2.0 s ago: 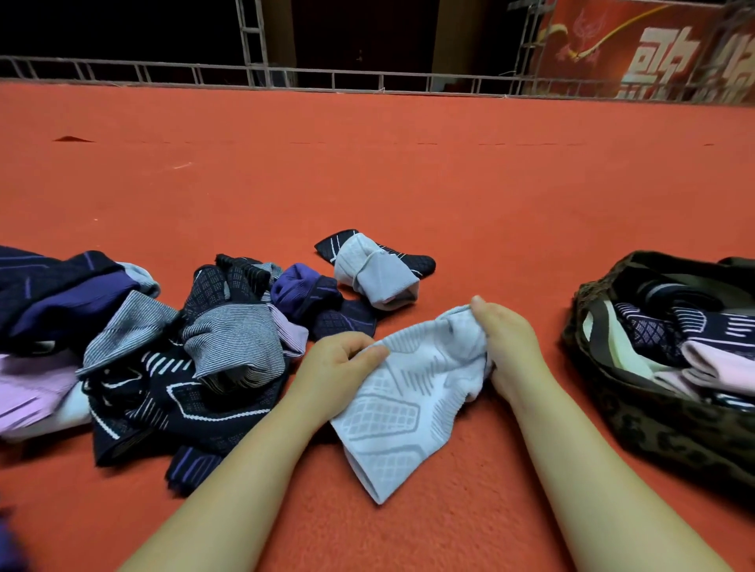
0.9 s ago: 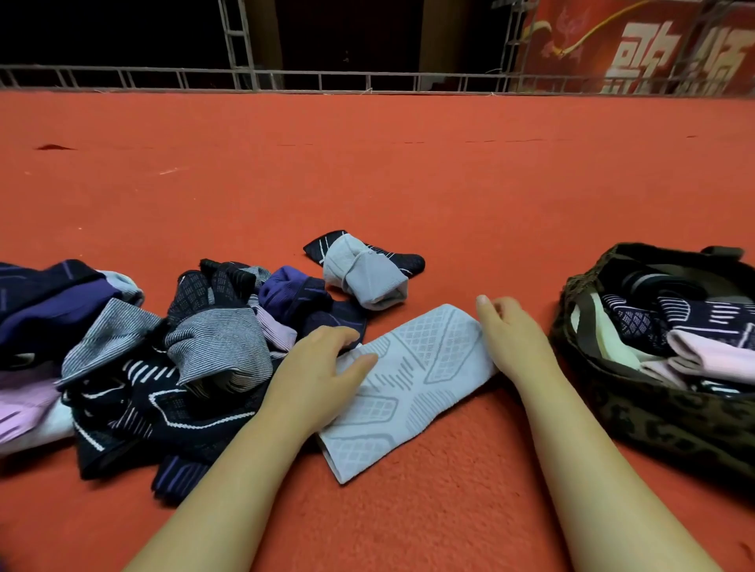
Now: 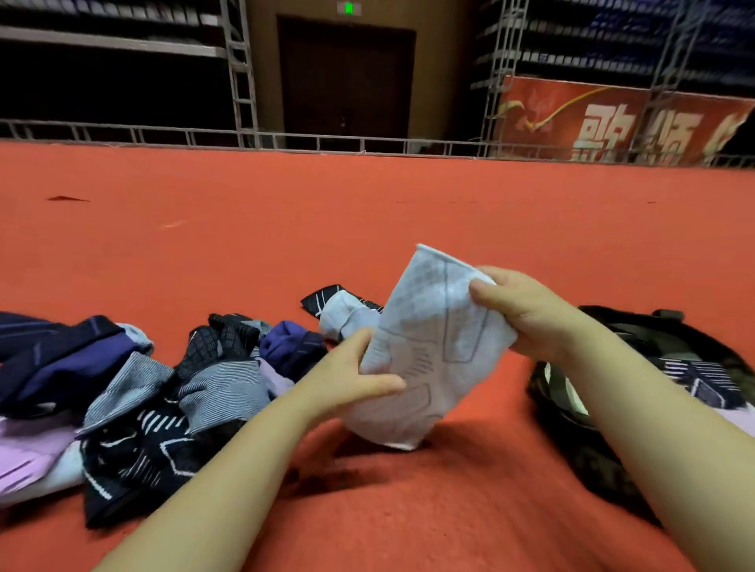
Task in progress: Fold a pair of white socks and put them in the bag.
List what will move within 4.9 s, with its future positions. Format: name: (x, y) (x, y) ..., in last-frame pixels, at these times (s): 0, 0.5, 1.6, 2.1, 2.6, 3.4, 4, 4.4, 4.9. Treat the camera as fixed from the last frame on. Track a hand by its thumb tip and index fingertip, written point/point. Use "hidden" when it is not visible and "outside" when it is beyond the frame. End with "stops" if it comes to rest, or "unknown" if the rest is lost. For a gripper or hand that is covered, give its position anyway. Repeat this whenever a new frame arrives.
white patterned sock: (431, 348) (448, 540) (430, 507) (410, 428) (421, 523) (430, 486) (591, 339) (654, 349) (623, 393)
left hand: (407, 382)/(398, 345) outside/(439, 547) (392, 487)/(381, 465) (385, 452)/(359, 429) (371, 515)/(358, 519) (403, 499)/(412, 476) (596, 325)/(600, 331) (689, 326)/(651, 320) (647, 386)/(608, 382)
right hand: (461, 285)/(450, 292) (419, 506)/(424, 489) (389, 467)/(396, 444) (426, 466)/(435, 431) outside/(422, 536) (486, 513)/(487, 480) (730, 333)/(721, 346) outside (715, 384)/(727, 403)

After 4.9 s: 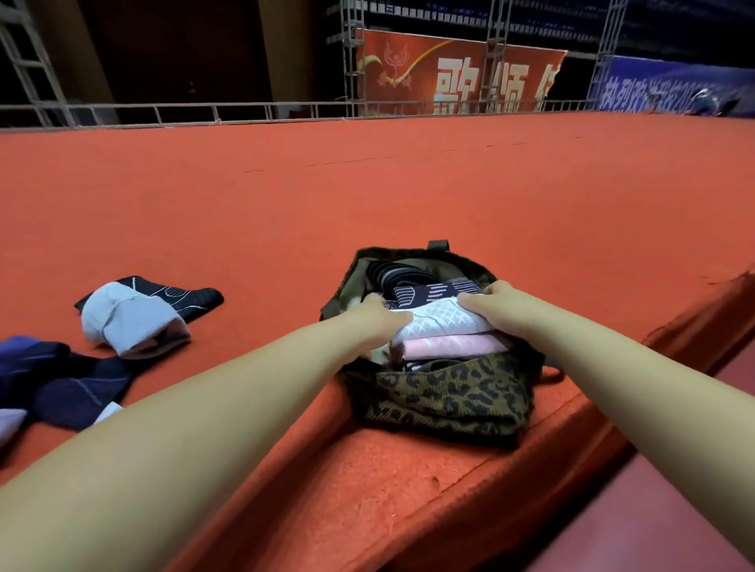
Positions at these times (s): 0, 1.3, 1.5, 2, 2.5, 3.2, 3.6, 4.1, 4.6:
white patterned sock: (439, 318) (420, 326) (465, 304) stops
white patterned sock: (133, 320) (133, 320) (133, 320) (133, 320) (132, 327) (119, 349) (120, 363) (116, 367) (141, 361)
left hand: (406, 311)/(387, 315) (321, 294)/(324, 283) (224, 314)/(238, 315) (83, 368)/(95, 365) (65, 353)/(97, 359) (74, 357)/(73, 344) (64, 356)/(45, 343) (122, 368)/(101, 359) (71, 356)/(102, 349)
right hand: (456, 295)/(472, 309) (365, 287)/(368, 255) (293, 305)/(295, 279) (156, 324)/(159, 321) (132, 325)/(159, 310) (158, 315)/(163, 327) (131, 351)/(129, 356) (76, 362)/(96, 362) (177, 319)/(157, 343)

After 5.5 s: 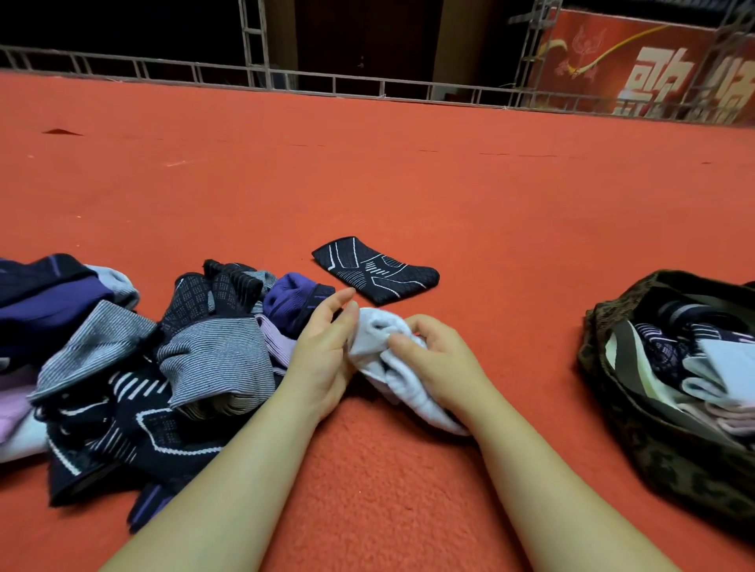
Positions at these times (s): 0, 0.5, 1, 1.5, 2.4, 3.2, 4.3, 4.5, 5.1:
white patterned sock: (395, 363) (412, 350) (403, 365) (418, 363) (424, 361) (417, 354) (420, 410) (422, 412) (426, 401)
left hand: (357, 302)/(359, 292) (372, 317)/(384, 323) (351, 302)/(367, 313) (363, 312)/(343, 305) (358, 298)/(373, 313) (371, 303)/(391, 297) (416, 340)/(404, 380) (423, 391)/(410, 368) (408, 381)/(377, 368)
right hand: (386, 335)/(390, 341) (407, 299)/(406, 318) (405, 326)/(411, 313) (406, 325)/(412, 344) (430, 310)/(420, 321) (421, 309)/(411, 306) (473, 337)/(485, 359) (469, 336)/(508, 349) (490, 313)/(507, 339)

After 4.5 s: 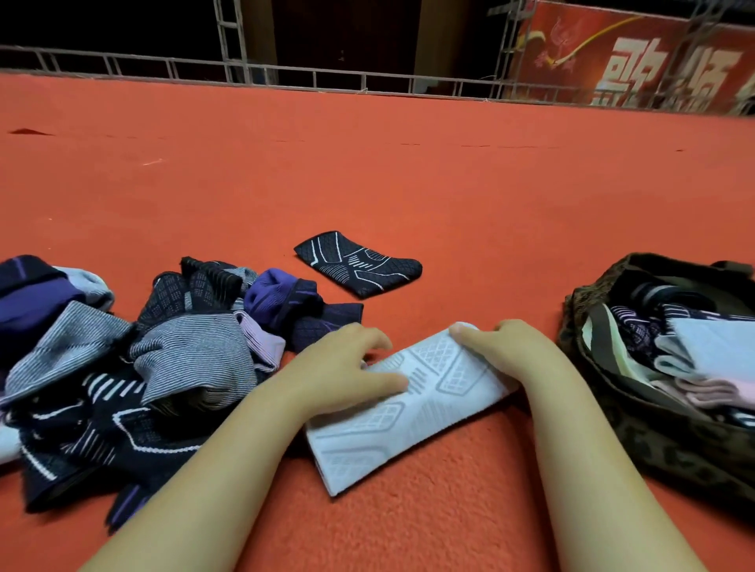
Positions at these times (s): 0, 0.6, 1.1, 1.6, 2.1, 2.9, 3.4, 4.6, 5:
white patterned sock: (407, 401) (409, 389) (484, 372) (467, 464) (454, 459) (455, 460) (441, 446) outside outside
leopard-print bag: (670, 372) (670, 372) (670, 372) (670, 372) (670, 372) (670, 372) (670, 372) outside outside
left hand: (407, 380)/(394, 359) (392, 371)/(359, 359) (433, 419)/(467, 349) (432, 501)/(427, 479) (423, 496)/(423, 427) (413, 450)/(392, 457) (419, 445)/(390, 399) outside outside
right hand: (451, 325)/(491, 337) (470, 301)/(488, 325) (413, 332)/(455, 341) (408, 396)/(448, 410) (408, 378)/(412, 372) (493, 459)/(509, 460) (461, 426)/(490, 439) outside outside

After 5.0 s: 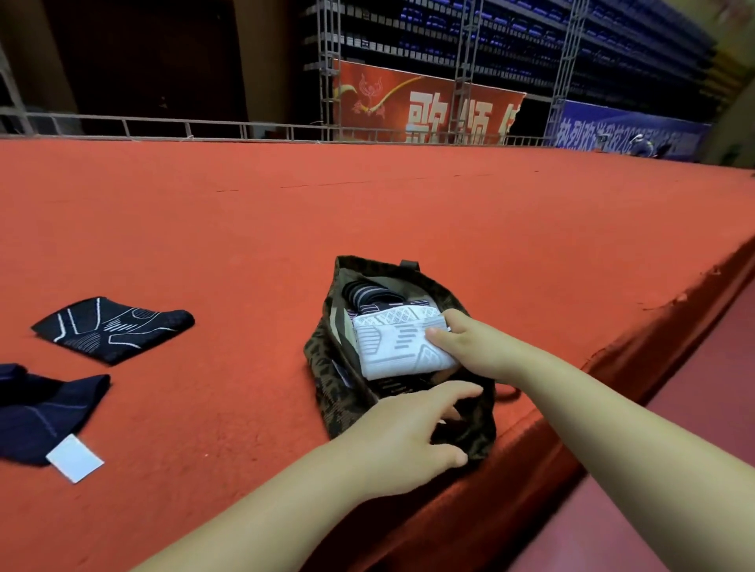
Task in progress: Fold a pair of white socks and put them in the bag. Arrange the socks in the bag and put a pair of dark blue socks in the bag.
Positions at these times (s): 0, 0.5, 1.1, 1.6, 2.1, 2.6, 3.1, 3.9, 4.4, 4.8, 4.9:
white patterned sock: (401, 348) (434, 333) (479, 312) (475, 341) (424, 362) (428, 360) (432, 362) (440, 351) (404, 360) (401, 367) (399, 366)
leopard-print bag: (399, 363) (402, 363) (409, 363) (400, 364) (408, 367) (403, 365) (406, 369) (411, 380) (401, 368) (394, 369) (394, 369)
left hand: (469, 446)/(488, 377) (433, 415)/(413, 431) (390, 284)/(390, 302) (392, 277)/(398, 285) (442, 273)/(438, 256) (416, 292)/(429, 292) (429, 382)/(418, 358) (430, 330)/(431, 321) (297, 323)/(301, 338) (235, 324)/(146, 297) (324, 339)/(298, 299)
right hand: (423, 327)/(429, 335) (460, 313)/(464, 329) (515, 303)/(502, 312) (504, 324)/(488, 332) (446, 339)/(457, 345) (463, 319)/(459, 335) (466, 275)/(478, 292) (413, 239)/(405, 267) (396, 343)/(425, 330) (396, 356)/(430, 339) (394, 359)/(427, 341)

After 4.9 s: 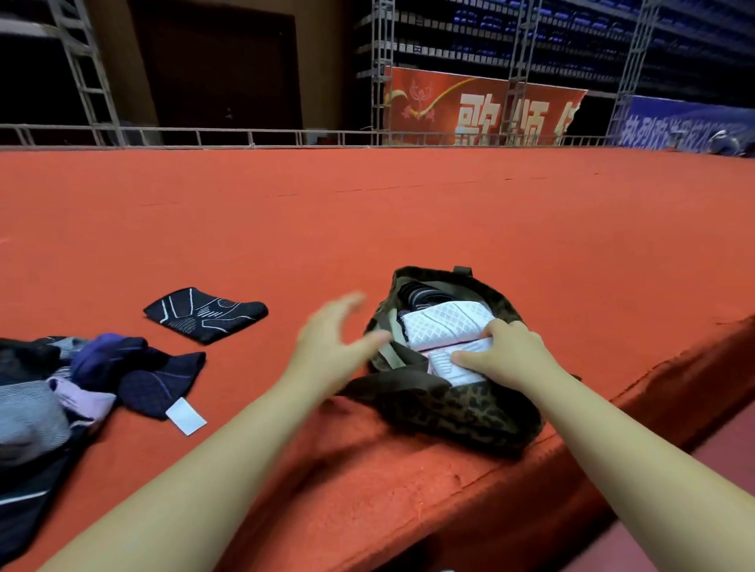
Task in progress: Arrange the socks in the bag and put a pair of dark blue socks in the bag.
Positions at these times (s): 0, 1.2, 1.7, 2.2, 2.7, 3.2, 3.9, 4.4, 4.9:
white patterned sock: (458, 361) (470, 362) (503, 356) (493, 379) (520, 338) (472, 327) (476, 356) (473, 377) (480, 392)
dark blue sock with white lines: (471, 368) (471, 368) (471, 368) (471, 368) (509, 384) (450, 360) (338, 387) (331, 378) (331, 378)
left hand: (395, 330)/(369, 295) (310, 283)/(299, 282) (484, 433)/(485, 414) (491, 417)/(487, 413) (460, 366)/(450, 387) (423, 321)/(434, 317) (316, 370)/(317, 365) (416, 390)/(413, 357) (459, 419)/(442, 412)
right hand: (452, 355)/(482, 340) (485, 348)/(514, 342) (504, 348)/(522, 359) (488, 378)/(497, 376) (524, 342)/(501, 331) (477, 323)/(472, 323) (490, 357)/(475, 348) (487, 381)/(495, 369) (480, 405)/(491, 379)

